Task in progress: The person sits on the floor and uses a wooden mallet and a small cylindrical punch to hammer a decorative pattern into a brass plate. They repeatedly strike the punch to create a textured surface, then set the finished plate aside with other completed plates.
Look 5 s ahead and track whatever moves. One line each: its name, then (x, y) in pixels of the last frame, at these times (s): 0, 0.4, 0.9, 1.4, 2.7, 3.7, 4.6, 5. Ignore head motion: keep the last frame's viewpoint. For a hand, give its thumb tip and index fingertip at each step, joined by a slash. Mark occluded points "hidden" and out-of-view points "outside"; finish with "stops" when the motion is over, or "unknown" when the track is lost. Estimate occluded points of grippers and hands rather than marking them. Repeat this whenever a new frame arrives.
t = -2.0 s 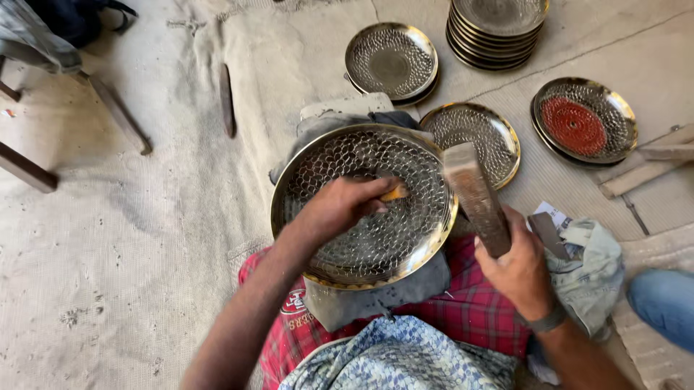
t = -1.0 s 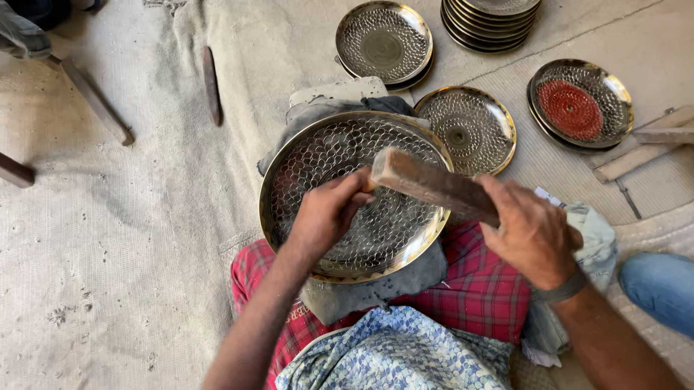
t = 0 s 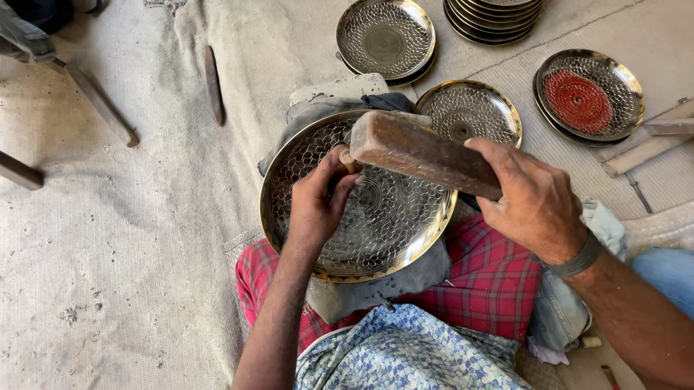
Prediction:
wooden mallet bar: (455, 166) (454, 149) (459, 175) (478, 158) (492, 177) (468, 199) (451, 209) (495, 242)
small orange cylindrical punch: (350, 161) (353, 165) (343, 168) (350, 170) (354, 186) (354, 197) (359, 197) (390, 172)
left hand: (358, 180)/(348, 146) (358, 179)/(351, 149) (355, 180)/(341, 151) (356, 184)/(350, 156) (360, 201)/(354, 173) (364, 208)/(356, 185) (365, 214)/(360, 190) (390, 193)/(394, 161)
right hand: (475, 189)/(476, 138) (473, 177)/(469, 127) (482, 208)/(477, 147) (479, 182)/(482, 133) (476, 208)/(488, 164) (484, 229)/(483, 174) (472, 237)/(471, 188) (462, 266)/(483, 247)

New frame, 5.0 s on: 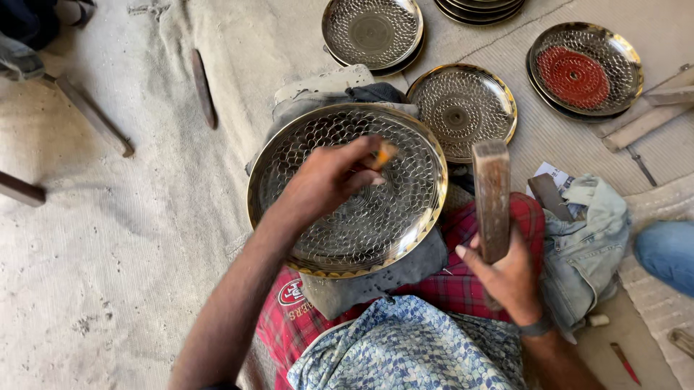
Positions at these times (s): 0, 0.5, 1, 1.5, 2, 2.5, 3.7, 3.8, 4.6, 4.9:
wooden mallet bar: (493, 222) (524, 226) (464, 240) (503, 224) (454, 232) (463, 225) (444, 232) (485, 225) (460, 206) (476, 219)
small orange cylindrical punch: (378, 159) (406, 179) (405, 188) (399, 180) (395, 188) (384, 181) (374, 195) (377, 193) (367, 182) (368, 188)
left hand: (380, 180)/(382, 147) (401, 190)/(427, 173) (394, 196)/(420, 183) (394, 190)/(418, 172) (387, 197)/(413, 181) (375, 193)/(400, 174) (363, 198)/(392, 186) (360, 197)/(388, 187) (362, 197)/(381, 170) (364, 197)/(388, 180)
right hand: (461, 249)/(482, 228) (470, 245)/(493, 224) (460, 255)/(476, 240) (460, 245)/(479, 226) (451, 253)/(465, 237) (454, 251)/(471, 230) (436, 250)/(453, 222) (438, 246)/(457, 223) (455, 234)/(471, 198) (448, 238)/(466, 214)

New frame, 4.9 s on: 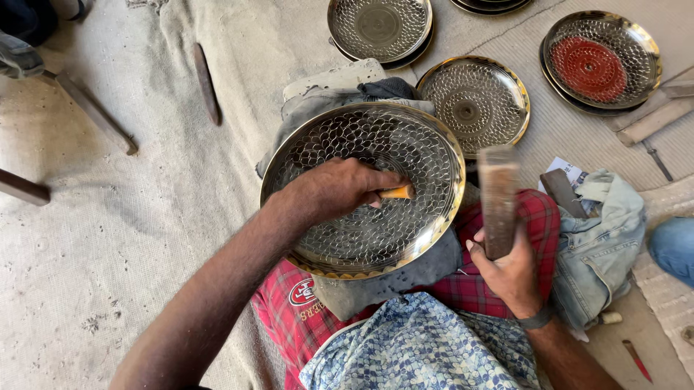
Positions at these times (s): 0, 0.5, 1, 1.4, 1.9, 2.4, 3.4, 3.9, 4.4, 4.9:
wooden mallet bar: (499, 222) (499, 227) (486, 205) (497, 174) (502, 189) (486, 191) (491, 193) (476, 192) (493, 192) (514, 188)
small orange cylindrical punch: (391, 193) (391, 200) (390, 161) (395, 162) (389, 162) (390, 170) (385, 178) (386, 184) (387, 187) (383, 190)
left hand: (387, 202)/(412, 185) (380, 206)/(406, 191) (391, 178)/(397, 143) (395, 181)/(406, 146) (391, 178)/(393, 143) (391, 185)/(399, 153) (387, 196)/(392, 164) (385, 199)/(395, 172) (382, 202)/(391, 177) (380, 206)/(390, 180)
right hand: (470, 241)/(489, 217) (459, 251)/(477, 225) (488, 231)/(504, 195) (501, 210)/(515, 166) (494, 222)/(507, 183) (494, 216)/(509, 168) (491, 226)/(504, 187) (484, 217)/(495, 186) (481, 224)/(494, 189) (478, 227)/(491, 199)

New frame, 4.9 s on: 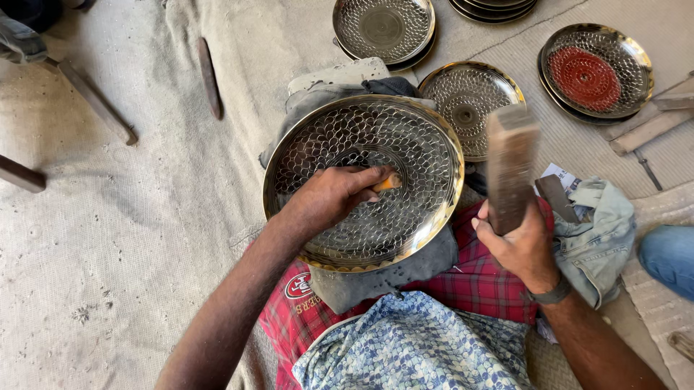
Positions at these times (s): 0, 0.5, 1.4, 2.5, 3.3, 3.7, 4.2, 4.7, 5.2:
wooden mallet bar: (510, 186) (460, 202) (438, 142) (431, 140) (446, 165) (455, 150) (494, 163) (449, 202) (485, 190)
small orange cylindrical punch: (383, 183) (384, 184) (325, 199) (326, 184) (331, 210) (330, 190) (343, 214) (346, 202) (350, 189)
left hand: (380, 199)/(390, 173) (379, 195)/(384, 179) (340, 186)/(332, 179) (342, 188)/(322, 174) (349, 191)/(342, 187) (353, 191)/(328, 180) (355, 196)/(346, 192) (357, 194)/(344, 186) (368, 193)/(349, 177)
right hand: (474, 224)/(488, 197) (475, 232)/(482, 191) (423, 156)/(385, 111) (440, 169)/(417, 111) (449, 165)/(406, 131) (474, 167)/(451, 114) (470, 157)/(436, 135) (484, 190)/(448, 158) (503, 212)/(493, 156)

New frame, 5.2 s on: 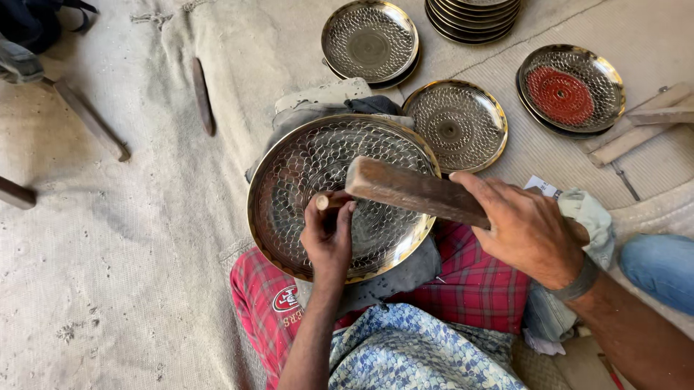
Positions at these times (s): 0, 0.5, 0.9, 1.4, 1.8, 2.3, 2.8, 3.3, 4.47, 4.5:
wooden mallet bar: (455, 202) (459, 188) (450, 177) (453, 185) (467, 184) (454, 206) (468, 211) (459, 202) (449, 248) (456, 246)
small orange cylindrical punch: (331, 202) (330, 229) (300, 197) (340, 182) (357, 182) (378, 186) (369, 181) (373, 188) (389, 210) (386, 203)
left hand: (348, 205)/(330, 191) (345, 210)/(336, 209) (323, 200)/(301, 186) (356, 192)/(340, 171) (368, 193)/(364, 174) (380, 199)/(378, 185) (372, 197)/(369, 165) (372, 204)/(376, 174) (380, 212)/(403, 199) (380, 210)/(403, 198)
right hand: (474, 222)/(461, 170) (445, 185)/(413, 160) (470, 209)/(464, 152) (469, 207)/(472, 160) (483, 202)/(477, 152) (464, 228)/(477, 186) (463, 240)/(479, 200) (469, 233)/(475, 198) (450, 274)/(465, 250) (450, 275)/(463, 251)

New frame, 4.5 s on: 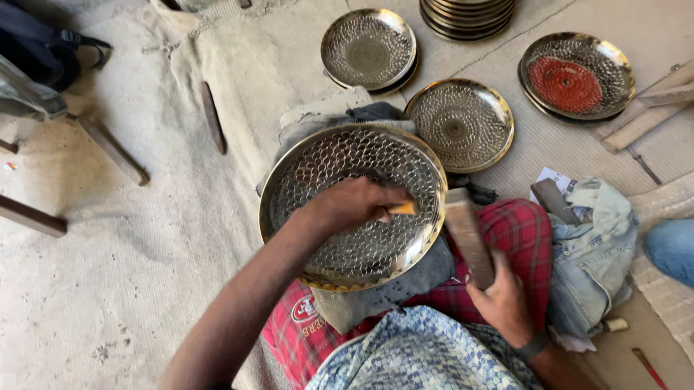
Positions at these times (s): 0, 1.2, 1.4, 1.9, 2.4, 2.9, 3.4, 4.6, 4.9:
wooden mallet bar: (474, 247) (467, 217) (469, 209) (457, 204) (476, 174) (460, 175) (437, 164) (393, 168) (418, 185)
small orange cylindrical punch: (399, 209) (389, 188) (387, 188) (379, 184) (369, 182) (360, 183) (343, 186) (326, 204) (324, 235)
left hand: (394, 216)/(416, 203) (381, 195)/(407, 178) (380, 197)/(405, 179) (372, 191)/(390, 171) (364, 197)/(374, 174) (358, 199)/(365, 171) (349, 200)/(343, 173) (338, 214)/(329, 204) (339, 219)/(330, 213)
right hand: (470, 277)/(482, 252) (457, 244)/(473, 212) (462, 236)/(476, 206) (467, 227)/(479, 197) (467, 214)/(473, 173) (467, 204)/(467, 164) (457, 185)/(452, 138) (425, 184)/(392, 146) (415, 185)/(381, 162)

